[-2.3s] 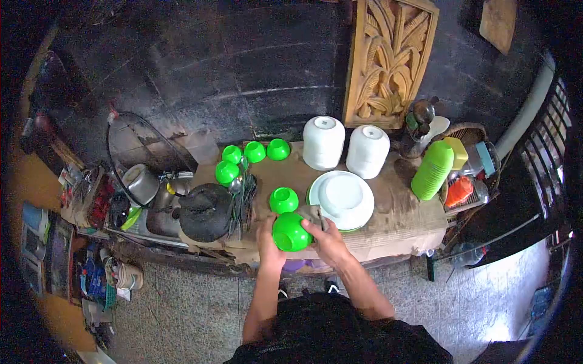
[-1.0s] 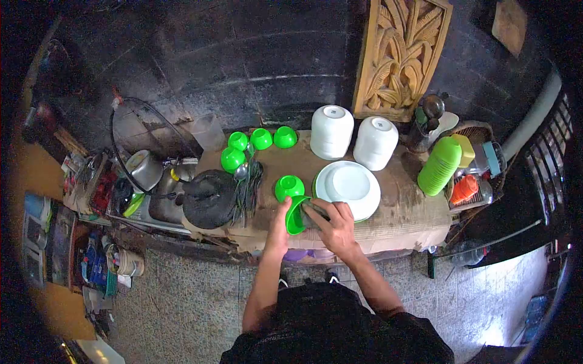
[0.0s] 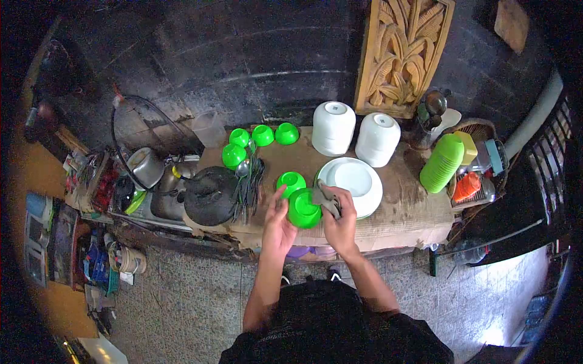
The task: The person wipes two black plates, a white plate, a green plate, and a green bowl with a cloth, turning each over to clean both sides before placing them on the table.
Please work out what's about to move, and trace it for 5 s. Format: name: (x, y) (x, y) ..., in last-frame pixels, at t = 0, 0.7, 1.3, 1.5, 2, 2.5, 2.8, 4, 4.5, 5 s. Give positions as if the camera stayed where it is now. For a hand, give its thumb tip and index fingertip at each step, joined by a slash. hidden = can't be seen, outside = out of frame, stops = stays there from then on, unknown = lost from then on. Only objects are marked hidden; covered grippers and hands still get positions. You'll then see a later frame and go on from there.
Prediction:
grey-brown cloth: (325, 199) (300, 217) (326, 200) (323, 209) (320, 215) (308, 222) (310, 223) (331, 215) (342, 194) (347, 181)
green plastic bowl: (304, 208) (310, 204) (297, 216) (298, 218) (293, 204) (284, 196) (289, 179) stops
green plastic bowl: (287, 134) (287, 134) (287, 134) (287, 134) (287, 134) (287, 134) (287, 134) (290, 131) (296, 135) (322, 190)
left hand: (283, 200)/(287, 186) (291, 209)/(292, 195) (275, 205)/(285, 194) (275, 201)/(285, 190) (308, 212)/(287, 192) (288, 186)/(280, 183) (302, 184)/(277, 166) (296, 140)/(281, 125) (301, 145)/(285, 125) (295, 186)/(311, 180)
right hand: (324, 207)/(327, 187) (305, 228)/(295, 206) (312, 209)/(319, 195) (309, 215)/(312, 203) (308, 217)/(308, 207) (308, 231)/(311, 220) (317, 235)/(317, 221) (328, 224)/(336, 210) (330, 202)/(336, 191) (346, 184)/(341, 181)

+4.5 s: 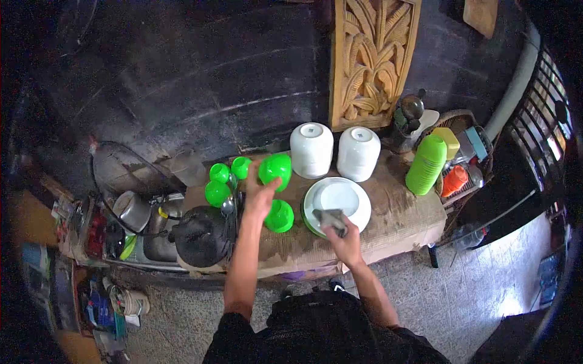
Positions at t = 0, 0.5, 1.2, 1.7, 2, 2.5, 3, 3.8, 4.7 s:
grey-brown cloth: (331, 220) (334, 208) (316, 229) (296, 247) (305, 236) (301, 249) (310, 237) (329, 242) (308, 242)
green plastic bowl: (275, 171) (310, 224) (286, 226) (296, 231) (297, 256) (281, 245) (303, 264) (312, 253) (293, 252)
left hand: (281, 179)/(262, 159) (283, 222)/(297, 212) (261, 225)/(278, 212) (268, 230)/(283, 222) (274, 234)/(284, 226) (257, 233)/(277, 221) (278, 244)/(296, 250) (327, 261)/(303, 227) (275, 231)/(290, 227)
right hand: (320, 231)/(324, 218) (333, 211)/(327, 208) (316, 236)/(319, 220) (306, 257)/(288, 243) (310, 243)/(304, 227) (311, 260)/(301, 245) (311, 245)/(309, 226) (324, 226)/(313, 226) (317, 249)/(300, 238)

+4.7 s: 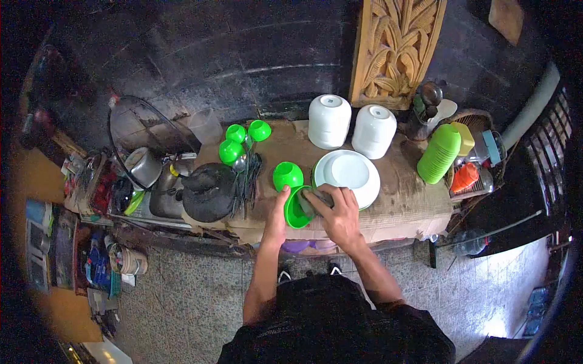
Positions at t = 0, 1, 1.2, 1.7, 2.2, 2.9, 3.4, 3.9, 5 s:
grey-brown cloth: (314, 201) (343, 184) (325, 196) (311, 207) (305, 206) (313, 205) (318, 197) (325, 202) (300, 215)
green plastic bowl: (299, 207) (302, 201) (300, 202) (291, 202) (284, 197) (288, 198) (306, 216) (305, 218) (286, 191)
left hand: (283, 186)/(298, 187) (277, 191)/(291, 178) (276, 189)/(290, 179) (276, 187)/(294, 183) (261, 185)/(279, 181) (265, 183)/(287, 177) (293, 194)/(302, 215) (279, 194)/(288, 196) (269, 178)/(279, 178)
right hand: (323, 210)/(308, 195) (338, 189)/(339, 180) (326, 206)/(327, 186) (317, 223)/(312, 198) (312, 221)/(307, 196) (315, 216)/(318, 194) (319, 207)/(323, 187) (317, 199)/(312, 194) (300, 226)/(306, 214)

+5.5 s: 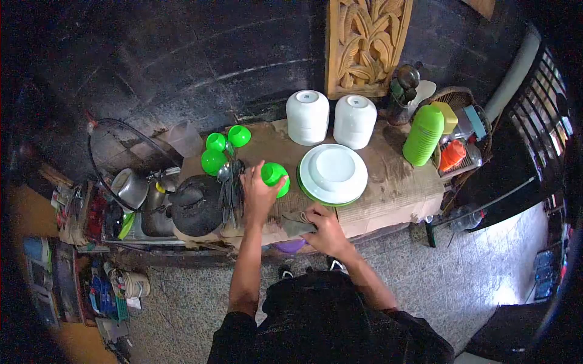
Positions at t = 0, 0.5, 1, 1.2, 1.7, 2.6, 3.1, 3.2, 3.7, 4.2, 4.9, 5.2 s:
grey-brown cloth: (298, 223) (295, 231) (283, 234) (278, 232) (265, 194) (266, 214) (273, 218) (278, 211) (273, 214) (272, 217) (274, 202) (272, 215)
green plastic bowl: (213, 162) (209, 160) (206, 159) (194, 145) (218, 207) (243, 196) (254, 197) (255, 200) (247, 198) (244, 196) (266, 193) (261, 186)
left hand: (285, 177)/(262, 161) (225, 147)/(209, 140) (220, 157)/(204, 154) (213, 146)/(191, 134) (231, 223)/(240, 183) (234, 189)/(253, 187) (233, 192)/(252, 188) (235, 193)/(253, 189) (229, 194)/(247, 188) (226, 190)/(246, 187) (250, 187)/(270, 195) (238, 185)/(258, 178)
right hand: (305, 233)/(303, 217) (298, 241)/(298, 223) (284, 241)/(288, 227) (273, 239)/(277, 230) (262, 205)/(265, 187) (275, 224)/(263, 201) (282, 229)/(267, 209) (286, 221)/(273, 202) (282, 225)/(268, 204) (277, 228)/(264, 208) (276, 215)/(269, 193) (281, 225)/(267, 207)

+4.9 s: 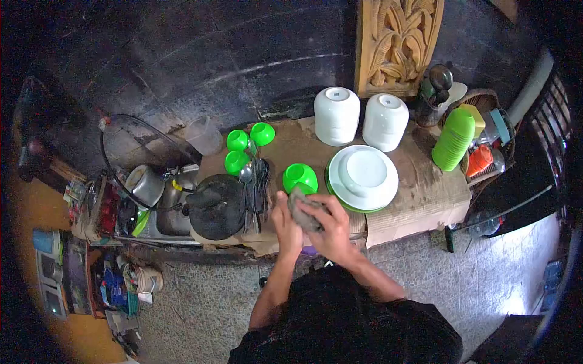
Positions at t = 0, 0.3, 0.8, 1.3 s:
grey-brown cloth: (305, 210) (302, 224) (321, 199) (323, 228)
green plastic bowl: (299, 202) (292, 193) (301, 210) (297, 222)
left hand: (278, 193)/(300, 202) (264, 189)/(286, 182) (273, 194)/(291, 193) (275, 205)/(289, 203)
right hand: (306, 225)/(301, 201) (310, 234)/(298, 216) (325, 207)/(321, 186) (316, 219)/(309, 215)

